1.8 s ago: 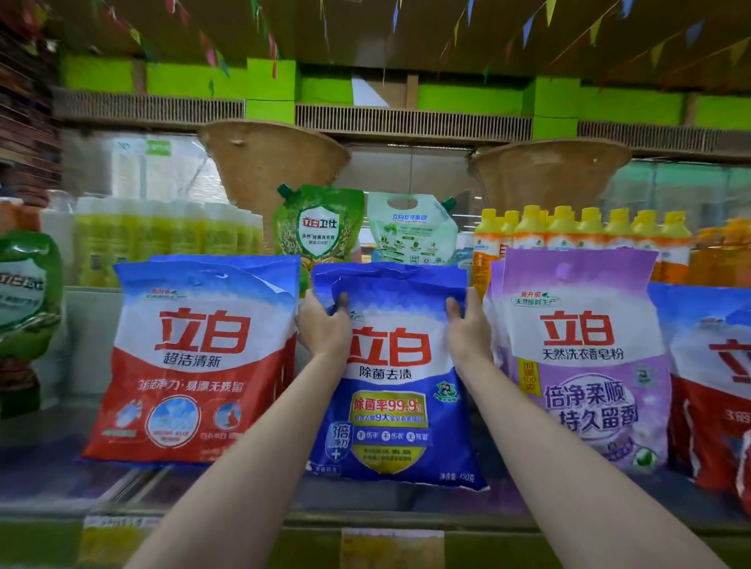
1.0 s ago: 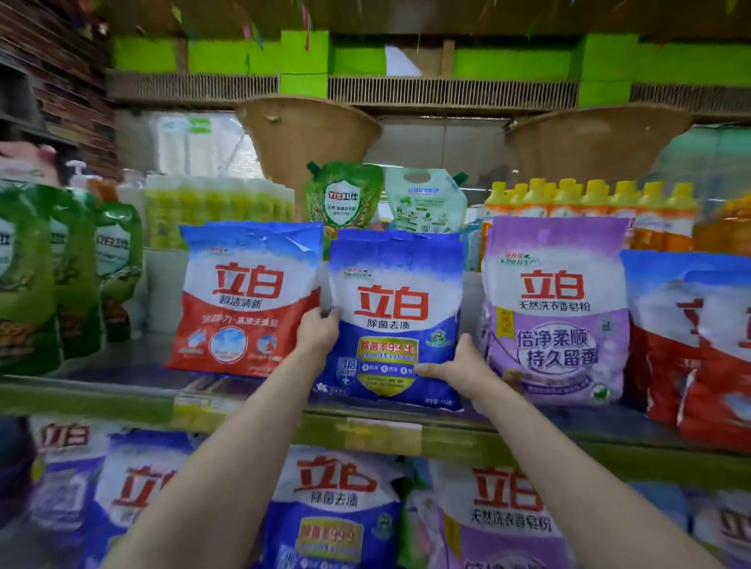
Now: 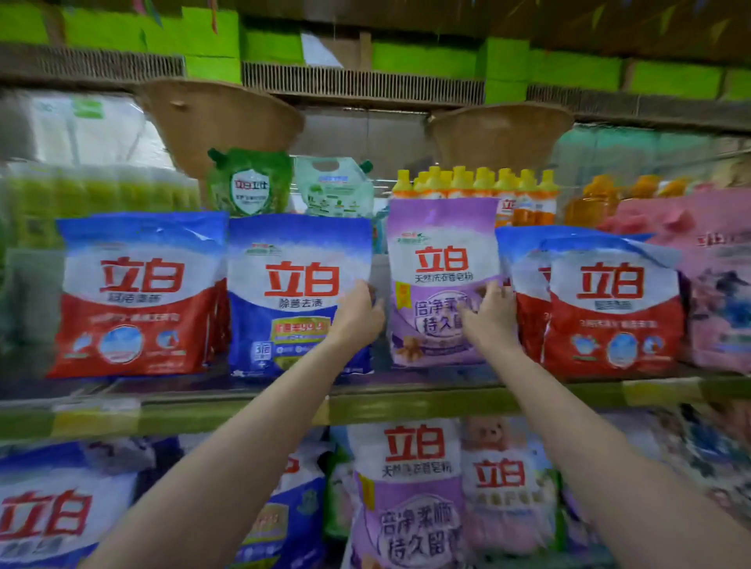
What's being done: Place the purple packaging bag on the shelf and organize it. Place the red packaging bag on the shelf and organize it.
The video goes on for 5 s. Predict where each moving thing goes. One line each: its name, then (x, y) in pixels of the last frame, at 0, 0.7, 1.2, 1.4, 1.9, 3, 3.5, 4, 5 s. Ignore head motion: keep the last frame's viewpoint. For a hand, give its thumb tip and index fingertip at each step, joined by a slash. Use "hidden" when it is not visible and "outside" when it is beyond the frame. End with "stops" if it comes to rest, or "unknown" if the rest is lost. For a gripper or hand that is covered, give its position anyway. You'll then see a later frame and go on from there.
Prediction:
purple soap powder bag: (444, 282) (434, 289) (433, 293) (434, 294) (437, 297) (414, 294) stops
red and white detergent bag: (610, 307) (610, 307) (610, 307) (610, 307) (610, 307) (544, 312) (540, 310) (528, 316) (535, 301)
left hand: (378, 297)/(376, 295) (400, 254)/(391, 267) (406, 229)/(401, 243) (406, 229)/(410, 233) (424, 220)/(422, 198) (572, 246)/(559, 254) (547, 239)/(541, 240) (535, 247)/(508, 237) (550, 281)/(533, 270)
right hand: (456, 302)/(474, 295) (463, 273)/(460, 278) (477, 230)/(470, 237) (473, 236)/(469, 244) (474, 223)/(485, 209) (656, 269)/(650, 263) (640, 238)/(638, 234) (607, 253)/(621, 241) (640, 271)/(644, 261)

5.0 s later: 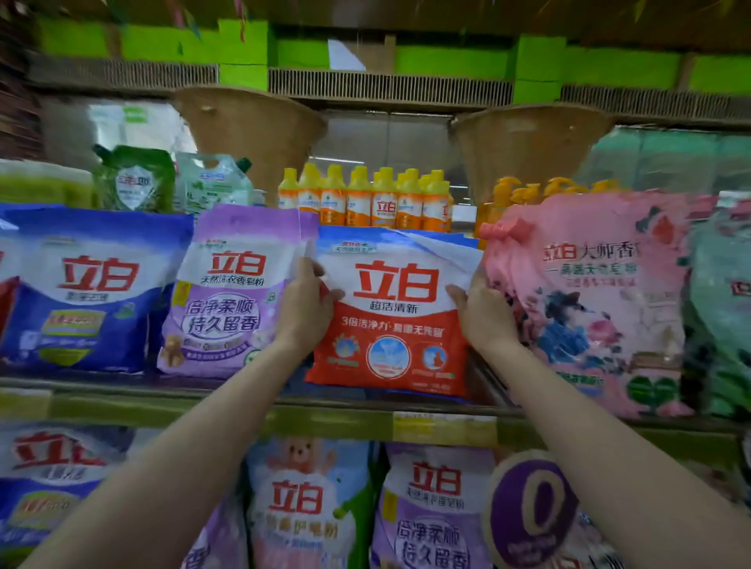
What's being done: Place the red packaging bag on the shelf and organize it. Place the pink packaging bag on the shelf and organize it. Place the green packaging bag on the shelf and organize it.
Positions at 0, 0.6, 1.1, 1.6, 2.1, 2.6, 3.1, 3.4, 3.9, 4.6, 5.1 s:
red and white detergent bag: (393, 312) (389, 321) (387, 323) (352, 319) (352, 319) (352, 319) (352, 319) hidden hidden hidden hidden
pink floral spouted bag: (596, 299) (596, 299) (596, 299) (557, 304) (550, 301) (573, 301) (653, 304) stops
green panda detergent bag: (722, 311) (722, 311) (722, 311) (722, 311) (722, 311) (722, 311) (731, 318) (716, 314) (730, 319) outside outside
left hand: (339, 289)/(319, 275) (326, 258)/(319, 260) (377, 244)/(374, 215) (576, 332)/(518, 297) (601, 349)/(530, 309) (654, 367)/(631, 317) outside/(744, 347) (726, 336)/(707, 331) (703, 253)/(688, 251) outside outside
right hand: (450, 283)/(472, 273) (444, 293)/(461, 240) (487, 260)/(500, 253) (646, 331)/(666, 318) (639, 391)/(642, 334) (691, 394)/(702, 358) outside outside outside outside outside

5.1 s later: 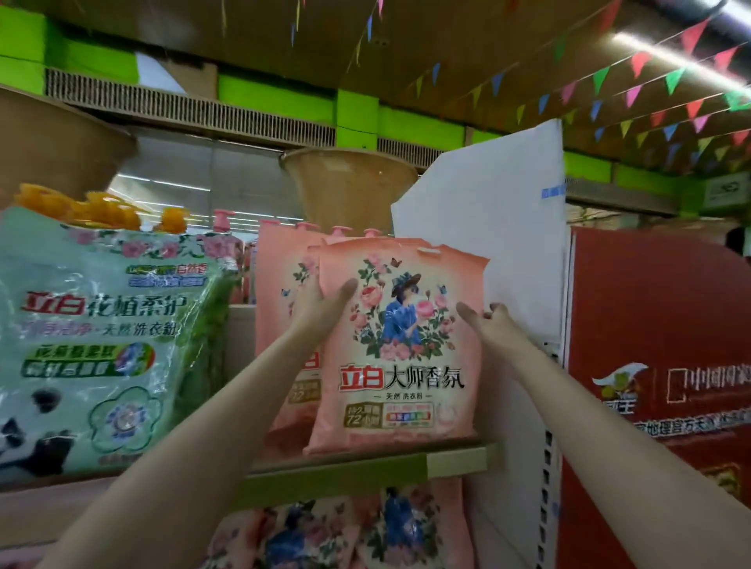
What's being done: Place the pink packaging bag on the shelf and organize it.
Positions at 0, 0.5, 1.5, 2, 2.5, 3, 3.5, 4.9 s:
peach-pink bag with lady illustration: (399, 346) (399, 369) (334, 353) (337, 375) (368, 339) (392, 356) (382, 351) (377, 333)
left hand: (361, 279)/(337, 272) (346, 320)/(348, 310) (295, 277)/(258, 254) (289, 295)/(297, 286) (329, 261)/(322, 259) (337, 249)/(337, 253) (331, 240)/(292, 227) (385, 413)/(359, 359)
right hand: (457, 302)/(487, 304) (442, 312)/(440, 300) (385, 297)/(376, 303) (404, 319)/(401, 308) (419, 271)/(418, 278) (444, 280)/(440, 288) (420, 275)/(461, 260) (395, 422)/(400, 361)

